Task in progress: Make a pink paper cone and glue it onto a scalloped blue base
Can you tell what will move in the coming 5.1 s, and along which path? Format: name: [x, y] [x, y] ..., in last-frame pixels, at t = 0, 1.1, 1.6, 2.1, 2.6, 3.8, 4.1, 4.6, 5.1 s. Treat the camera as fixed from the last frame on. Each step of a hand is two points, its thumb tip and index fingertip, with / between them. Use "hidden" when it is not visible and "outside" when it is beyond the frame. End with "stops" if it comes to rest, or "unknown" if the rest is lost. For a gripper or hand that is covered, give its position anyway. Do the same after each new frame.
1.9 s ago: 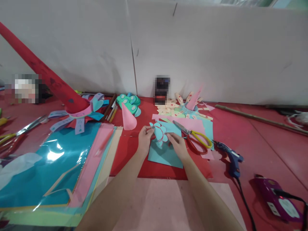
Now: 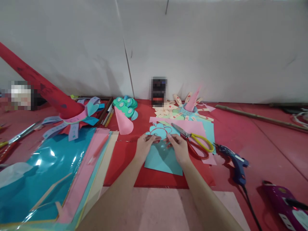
scalloped light blue paper cutout: [161, 133] [160, 131] [159, 132] [154, 135] [161, 135] stops
left hand: [159, 134]/[156, 135] [153, 131]/[154, 132] [155, 132]/[154, 130] [156, 136]/[153, 131] [158, 136]/[156, 138] [151, 131]/[148, 139] [150, 131]/[148, 138] [155, 132]/[152, 137] [153, 132]/[151, 138]
right hand: [168, 135]/[167, 138] [167, 136]/[166, 135] [165, 138]/[163, 134] [164, 141]/[159, 137] [164, 138]/[169, 145] [169, 135]/[171, 141] [173, 133]/[173, 140] [176, 131]/[173, 139] [171, 133]/[171, 139]

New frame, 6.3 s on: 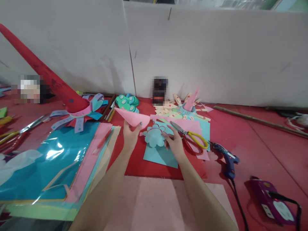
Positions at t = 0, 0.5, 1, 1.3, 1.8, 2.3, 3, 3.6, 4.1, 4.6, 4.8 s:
scalloped light blue paper cutout: [155, 135] [163, 139] [163, 138] [163, 138] [163, 138] [163, 138] [163, 138] [155, 134] hidden hidden hidden
plain pink paper cone: [135, 119] [155, 129] [156, 130] [156, 130] [156, 130] [156, 130] [156, 130] [162, 133] [159, 130] [155, 127] [155, 127]
left hand: [141, 123]/[132, 115] [158, 138]/[154, 125] [143, 127]/[147, 127] [147, 131]/[150, 130] [147, 131]/[149, 131] [147, 131]/[149, 131] [147, 132]/[148, 128] [156, 140]/[155, 126] [158, 140]/[157, 128] [158, 138]/[156, 131] [158, 138]/[156, 133]
right hand: [164, 133]/[165, 125] [166, 135]/[165, 130] [166, 135]/[163, 133] [165, 136]/[163, 135] [164, 137]/[162, 136] [163, 137]/[162, 137] [167, 134]/[164, 132] [166, 137]/[162, 136] [168, 134]/[161, 132] stops

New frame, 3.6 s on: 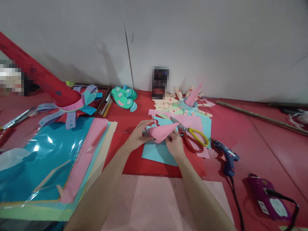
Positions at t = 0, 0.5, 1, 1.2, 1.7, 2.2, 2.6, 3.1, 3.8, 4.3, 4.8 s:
scalloped light blue paper cutout: [154, 130] hidden hidden hidden hidden hidden hidden hidden [162, 135] [163, 135] [164, 136]
plain pink paper cone: [163, 132] [159, 129] [155, 125] [155, 125] [156, 125] [158, 123] [159, 122] [157, 126] [155, 126] [155, 127] [158, 128]
left hand: [155, 138]/[154, 122] [157, 138]/[157, 125] [157, 136]/[155, 128] [157, 135]/[155, 129] [158, 137]/[156, 133] [159, 132]/[155, 130] [156, 130]/[152, 128] [156, 133]/[152, 120] [150, 128]/[150, 118] [145, 129]/[152, 125] [142, 133]/[153, 125]
right hand: [165, 134]/[161, 133] [168, 132]/[160, 129] [159, 134]/[160, 130] [159, 134]/[159, 130] [160, 134]/[161, 130] [165, 130]/[163, 128] [167, 128]/[165, 127] [163, 131]/[161, 126] [171, 127]/[166, 125] [166, 131]/[164, 127] [167, 131]/[162, 128]

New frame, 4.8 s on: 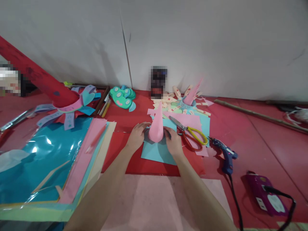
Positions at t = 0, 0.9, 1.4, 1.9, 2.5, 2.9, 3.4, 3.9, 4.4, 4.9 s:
scalloped light blue paper cutout: [163, 135] [158, 137] [155, 141] [159, 150] [157, 135] [156, 134] [156, 133] [153, 135] [150, 141] [150, 143]
plain pink paper cone: [156, 127] [148, 121] [145, 119] [162, 138] [159, 142] stops
left hand: [141, 133]/[152, 125] [154, 130]/[149, 120] [153, 127]/[148, 119] [165, 151]/[163, 126] [153, 136]/[153, 134] [151, 134]/[153, 133] [152, 133]/[153, 129] [151, 140]/[155, 126] [155, 151]/[162, 134] [158, 154]/[164, 132]
right hand: [165, 131]/[161, 128] [167, 131]/[161, 127] [165, 131]/[162, 128] [174, 128]/[170, 127] [171, 128]/[170, 125] [169, 129]/[166, 128] [163, 132]/[162, 134] stops

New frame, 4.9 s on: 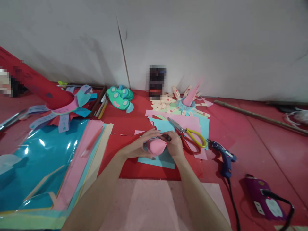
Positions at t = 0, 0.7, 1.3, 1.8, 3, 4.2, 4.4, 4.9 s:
scalloped light blue paper cutout: [148, 146] [147, 144] [152, 139] [152, 140] [150, 141] [166, 143] [166, 142] [165, 147]
left hand: [156, 158]/[162, 135] [156, 155]/[160, 140] [151, 145]/[158, 132] [151, 139]/[161, 135] [156, 157]/[162, 133] [161, 156]/[159, 136] [159, 159]/[159, 132] [157, 160]/[158, 133]
right hand: [162, 135]/[160, 136] [161, 135]/[160, 136] [161, 134]/[160, 136] [161, 135]/[160, 136] [166, 132]/[163, 135] [170, 135]/[167, 135] [170, 135]/[167, 135] [165, 140]/[163, 138]

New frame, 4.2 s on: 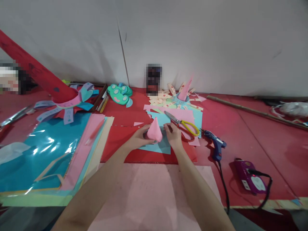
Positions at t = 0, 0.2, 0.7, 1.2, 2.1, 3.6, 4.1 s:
scalloped light blue paper cutout: [162, 133] [163, 132] [161, 136] [161, 136] [151, 136] [152, 127] [152, 124]
plain pink paper cone: [154, 131] [155, 133] [155, 135] [155, 133] [117, 107] stops
left hand: [157, 142]/[156, 126] [156, 145]/[156, 122] [154, 147]/[155, 124] [155, 145]/[156, 128] [121, 114]/[103, 105] [145, 125]/[144, 126] [148, 126]/[146, 127]
right hand: [166, 125]/[164, 126] [166, 125]/[163, 126] [161, 130]/[159, 129] [162, 129]/[159, 128] [160, 129]/[159, 127] [161, 126]/[161, 127] [184, 128]/[184, 123]

